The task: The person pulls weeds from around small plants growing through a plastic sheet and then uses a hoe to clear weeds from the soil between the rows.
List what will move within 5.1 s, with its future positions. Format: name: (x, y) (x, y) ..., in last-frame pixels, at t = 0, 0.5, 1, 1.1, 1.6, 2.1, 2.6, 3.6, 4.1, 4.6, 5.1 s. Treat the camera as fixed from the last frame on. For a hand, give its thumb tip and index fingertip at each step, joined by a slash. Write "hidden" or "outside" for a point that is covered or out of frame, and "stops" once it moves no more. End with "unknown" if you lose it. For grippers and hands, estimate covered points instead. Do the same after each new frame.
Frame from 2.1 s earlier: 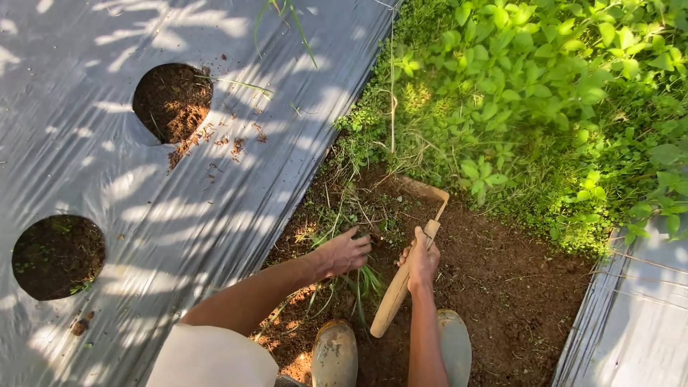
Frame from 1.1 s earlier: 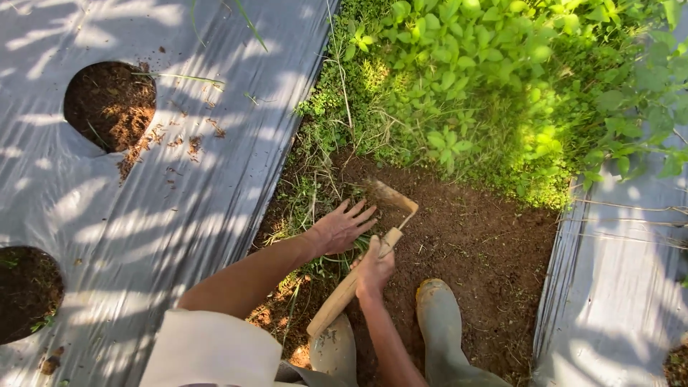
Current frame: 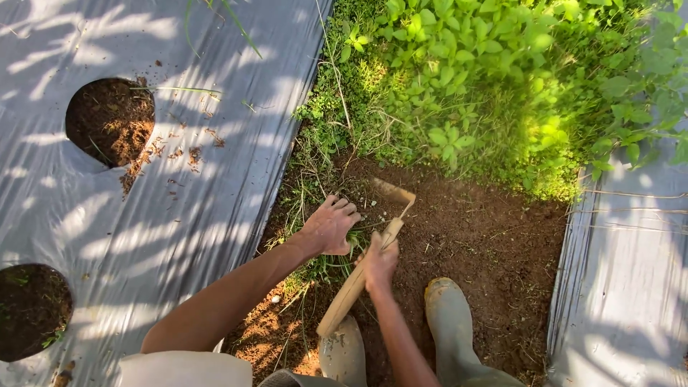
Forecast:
hand hoe with wooden handle: (373, 256) (375, 256) (382, 231) (381, 233) (375, 235) (374, 236) (384, 244) (443, 223) (413, 226) (416, 222) (438, 252)
left hand: (351, 242)/(355, 220) (350, 228)/(347, 195) (352, 197)/(337, 177) (330, 189)/(325, 174) (315, 192)/(322, 188) (314, 221)/(323, 205) (347, 268)/(365, 230) (372, 244)/(369, 224) (452, 198)/(459, 190) (441, 162)/(467, 150) (442, 168)/(447, 157)
right hand: (377, 235)/(377, 238) (372, 238)/(373, 235) (376, 220)/(373, 221) (374, 220)/(372, 220) (368, 220)/(366, 223) (368, 219)/(365, 224) (378, 226)/(377, 230) (454, 207)/(448, 215) (427, 208)/(420, 210) (430, 203)/(423, 207) (444, 222)/(446, 228)

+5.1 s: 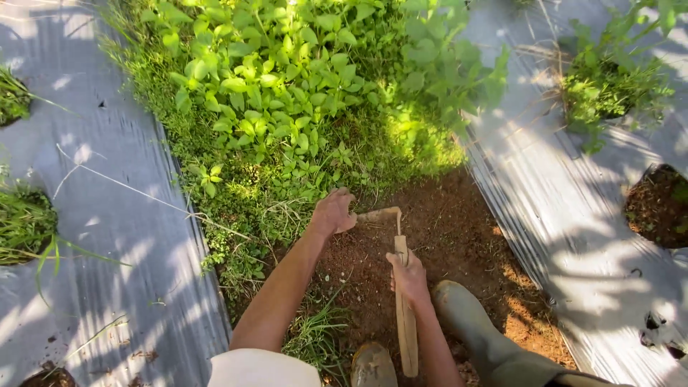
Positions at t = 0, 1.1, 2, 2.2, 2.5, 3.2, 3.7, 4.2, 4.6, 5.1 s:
hand hoe with wooden handle: (404, 279) (402, 262) (379, 279) (388, 272) (386, 271) (394, 257) (395, 263) (417, 258) (410, 258) (391, 274)
small broad-leaved weed: hidden (321, 203) (333, 194) stops
left hand: (357, 213)/(356, 199) (355, 244)/(357, 208) (357, 230)/(352, 231) (347, 234)/(343, 235) (351, 236)/(351, 222) (353, 231)/(351, 224) (362, 238)/(357, 236) (375, 231)/(388, 216) (354, 228)/(362, 222) (355, 226)/(358, 220)
right hand: (390, 254)/(398, 251) (401, 237)/(402, 240) (384, 250)/(384, 253) (393, 245)/(391, 251) (390, 242)/(389, 250) (391, 234)/(391, 237) (400, 235)/(397, 240) (421, 232)/(418, 239) (410, 234)/(408, 237) (394, 248)/(393, 250)

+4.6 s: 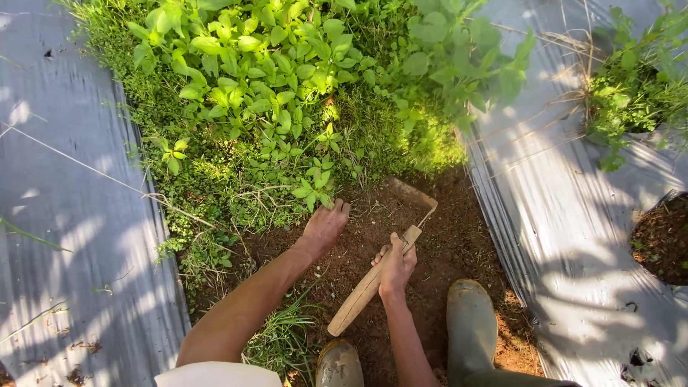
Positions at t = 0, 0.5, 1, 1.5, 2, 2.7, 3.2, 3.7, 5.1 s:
hand hoe with wooden handle: (390, 261) (368, 277) (367, 277) (339, 277) (327, 278) (333, 276) (342, 278) (317, 290) (306, 292)
left hand: (334, 222)/(344, 216) (338, 216)/(342, 210) (316, 229)/(324, 208) (300, 236)/(306, 210) (305, 226)/(304, 221) (304, 238)/(308, 219) (303, 227)/(307, 216) (288, 236)/(292, 226) (274, 240)/(274, 238)
right hand: (393, 236)/(391, 238) (374, 251)/(373, 252) (373, 248)/(370, 253) (340, 249)/(339, 255) (333, 245)/(331, 251) (333, 246)/(334, 254) (343, 250)/(342, 256) (316, 259)/(316, 267) (303, 260)/(302, 266)

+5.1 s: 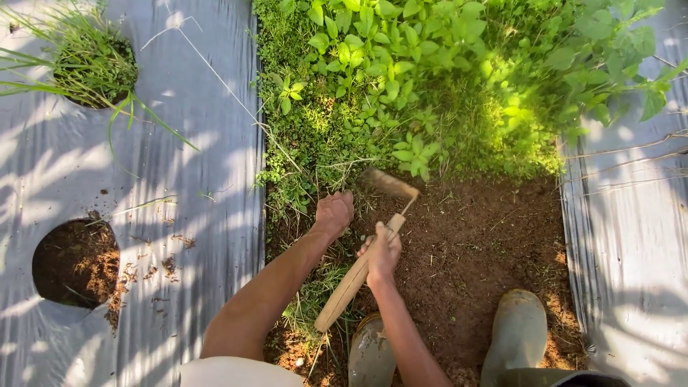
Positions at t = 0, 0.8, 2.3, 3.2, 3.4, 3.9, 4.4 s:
hand hoe with wooden handle: (373, 255) (342, 278) (397, 256) (404, 295) (416, 284) (406, 259) (402, 252)
bunch of pulled grassy weeds: (318, 299) (318, 299) (334, 292) (333, 299) stops
left hand: (334, 206)/(334, 204) (330, 213)/(332, 214) (317, 275)/(319, 250) (346, 284)/(342, 264) (354, 284)/(349, 269) stops
right hand: (378, 225)/(374, 230) (345, 252)/(344, 257) (390, 227)/(393, 236) (388, 278)/(391, 281) (394, 267)/(399, 271) (385, 244)/(391, 247) (384, 240)/(388, 243)

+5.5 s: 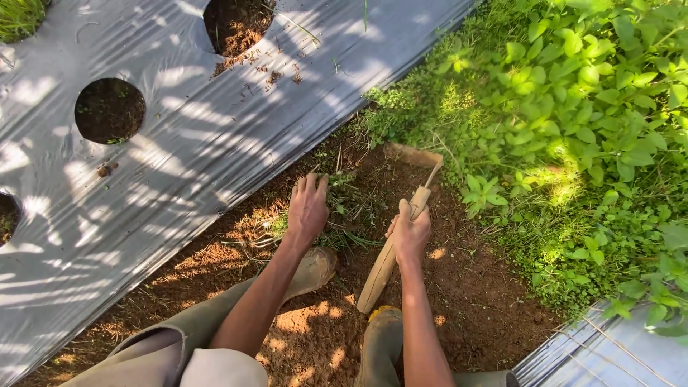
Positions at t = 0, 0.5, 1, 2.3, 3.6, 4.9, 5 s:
hand hoe with wooden handle: (402, 229) (415, 225) (413, 221) (390, 251) (414, 242) (392, 227) (396, 229)
left hand: (319, 202)/(328, 181) (345, 219)/(368, 202) (340, 200)/(369, 183) (439, 212)/(456, 213) (446, 199)/(442, 195) (429, 183)/(442, 183) (424, 182)/(436, 184)
right hand: (405, 203)/(402, 211) (419, 201)/(415, 208) (420, 197)/(417, 202) (411, 240)/(410, 242) (436, 233)/(433, 235) (416, 217)/(411, 220) (422, 220)/(416, 223)

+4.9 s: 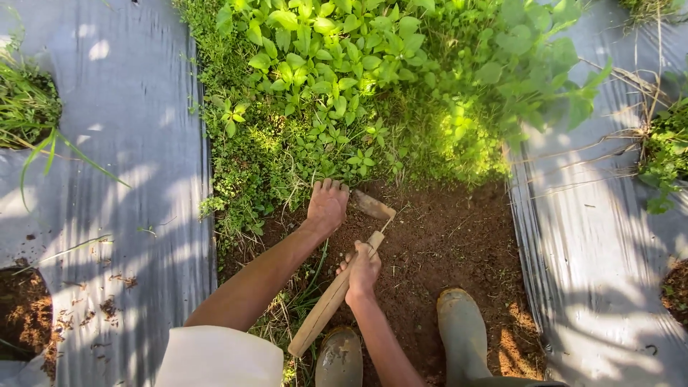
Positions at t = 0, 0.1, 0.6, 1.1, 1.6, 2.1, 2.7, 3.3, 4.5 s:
hand hoe with wooden handle: (353, 271) (357, 269) (345, 271) (387, 253) (407, 249) (397, 258) (423, 266) (388, 270) (381, 255)
left hand: (335, 208)/(342, 196) (332, 213)/(339, 202) (304, 250)/(304, 247) (358, 216)/(372, 192) (380, 195)/(398, 181) (380, 196)/(404, 181) (394, 205)/(399, 199) (386, 208)/(385, 193) (356, 205)/(359, 191)
right hand: (358, 244)/(357, 249) (363, 241)/(363, 248) (349, 243)/(349, 250) (396, 225)/(394, 232) (416, 222)/(412, 230) (409, 230)/(405, 237) (436, 241)/(428, 247) (399, 237)/(394, 246) (390, 225)/(386, 234)

